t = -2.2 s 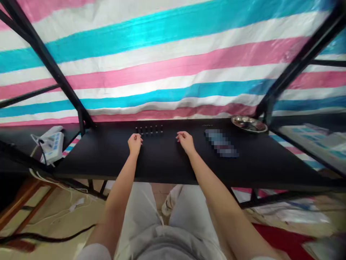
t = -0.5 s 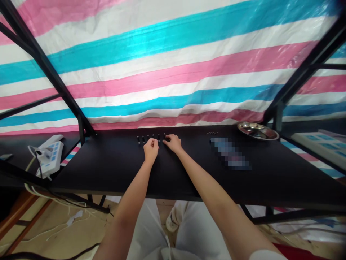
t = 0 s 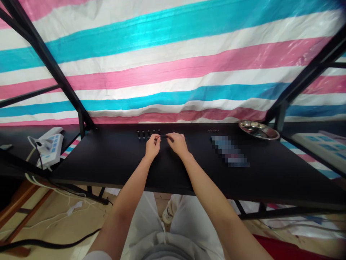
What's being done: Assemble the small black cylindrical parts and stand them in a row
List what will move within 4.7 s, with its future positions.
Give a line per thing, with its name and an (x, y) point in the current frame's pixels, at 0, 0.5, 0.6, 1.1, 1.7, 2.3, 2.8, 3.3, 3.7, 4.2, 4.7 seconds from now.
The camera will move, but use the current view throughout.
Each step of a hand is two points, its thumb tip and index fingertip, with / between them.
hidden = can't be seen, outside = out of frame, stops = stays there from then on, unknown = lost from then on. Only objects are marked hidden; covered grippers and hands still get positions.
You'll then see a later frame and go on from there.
left hand: (160, 138)/(160, 137) (164, 142)/(164, 140) (161, 140)/(161, 138) (162, 141)/(163, 141) (160, 139)/(162, 145) (162, 141)/(162, 139) (164, 142)/(164, 140) (159, 137)/(160, 146) (156, 135)/(157, 141) (162, 138)/(161, 141) (163, 140)/(162, 141)
right hand: (168, 139)/(165, 137) (170, 140)/(166, 136) (170, 139)/(166, 132) (170, 134)/(169, 136) (167, 136)/(167, 136) (172, 133)/(170, 141) (172, 134)/(174, 143) (171, 134)/(173, 143) (174, 131)/(172, 138) (163, 140)/(164, 142) (162, 144)/(162, 144)

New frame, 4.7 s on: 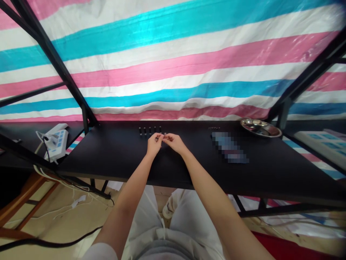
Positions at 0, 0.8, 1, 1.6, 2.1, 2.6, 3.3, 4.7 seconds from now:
small black cylindrical part: (163, 136) (181, 127) (184, 124) (186, 123) (186, 123) stops
small black cylindrical part: (160, 129) (160, 129) (160, 129) (160, 129) (160, 129) (160, 129) (160, 129) (164, 136)
right hand: (163, 140)/(163, 140) (177, 129)/(180, 131) (181, 126)/(183, 127) (183, 126)/(184, 126) (184, 126)/(185, 126) (187, 128)/(185, 127) (187, 128)/(188, 124) (169, 138)/(166, 136)

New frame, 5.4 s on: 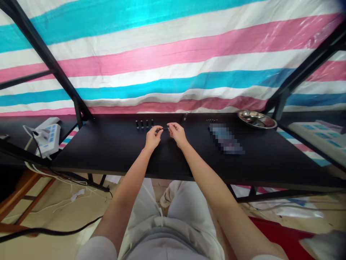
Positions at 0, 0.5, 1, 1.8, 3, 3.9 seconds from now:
small black cylindrical part: (165, 129) (164, 128) (165, 132) (169, 131) (187, 119) (185, 118)
left hand: (162, 131)/(162, 128) (160, 130)/(161, 129) (160, 132)/(160, 134) (162, 134)/(160, 135) (163, 136)/(164, 136) (162, 136)/(164, 137)

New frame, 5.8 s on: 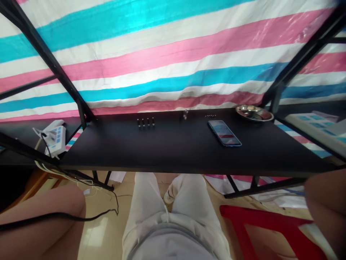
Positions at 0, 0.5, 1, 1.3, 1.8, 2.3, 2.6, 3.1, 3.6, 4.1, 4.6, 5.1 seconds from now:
small black cylindrical part: (154, 121) (154, 121) (154, 121) (154, 121) (153, 122) (163, 125) (166, 127) (169, 127) (167, 127) stops

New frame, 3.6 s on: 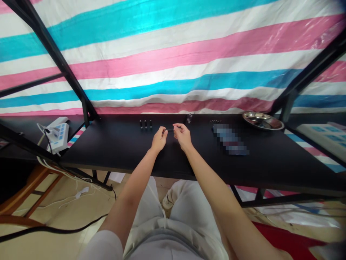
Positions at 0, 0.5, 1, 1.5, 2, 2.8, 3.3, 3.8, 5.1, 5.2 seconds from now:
small black cylindrical part: (170, 130) (168, 131) (170, 131) (168, 130) (167, 131) (168, 129) (184, 126) (192, 122) stops
left hand: (167, 131)/(167, 132) (163, 129)/(163, 131) (166, 131)/(166, 133) (164, 130)/(164, 134) (162, 129)/(162, 136) (163, 126)/(161, 127) (162, 127)/(159, 128) (170, 131)/(168, 130) (187, 123)/(185, 123) (187, 123)/(185, 123)
right hand: (174, 126)/(174, 126) (174, 127)/(174, 127) (174, 126)/(174, 127) (173, 127)/(172, 127) (172, 128)/(171, 127) (171, 130)/(169, 129) (182, 130)/(181, 130) (189, 124)/(190, 125) stops

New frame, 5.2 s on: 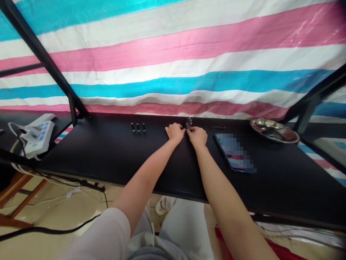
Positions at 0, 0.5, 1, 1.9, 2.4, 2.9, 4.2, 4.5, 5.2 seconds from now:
small black cylindrical part: (144, 128) (144, 128) (143, 128) (157, 134) (163, 139) (177, 132) (189, 132) stops
left hand: (185, 129)/(182, 128) (176, 138)/(175, 134) (149, 135)/(143, 123) (154, 136)/(155, 133) (163, 139)/(161, 133) (157, 134)/(156, 135) (180, 134)/(179, 134) (184, 131)/(182, 132) (184, 134)/(182, 132)
right hand: (187, 130)/(188, 130) (187, 131)/(191, 131) (182, 131)/(183, 131) (173, 138)/(173, 135) (169, 141)/(167, 140) (179, 137)/(178, 136) (186, 132)/(189, 133) (188, 135)/(191, 134) (189, 136)/(191, 135)

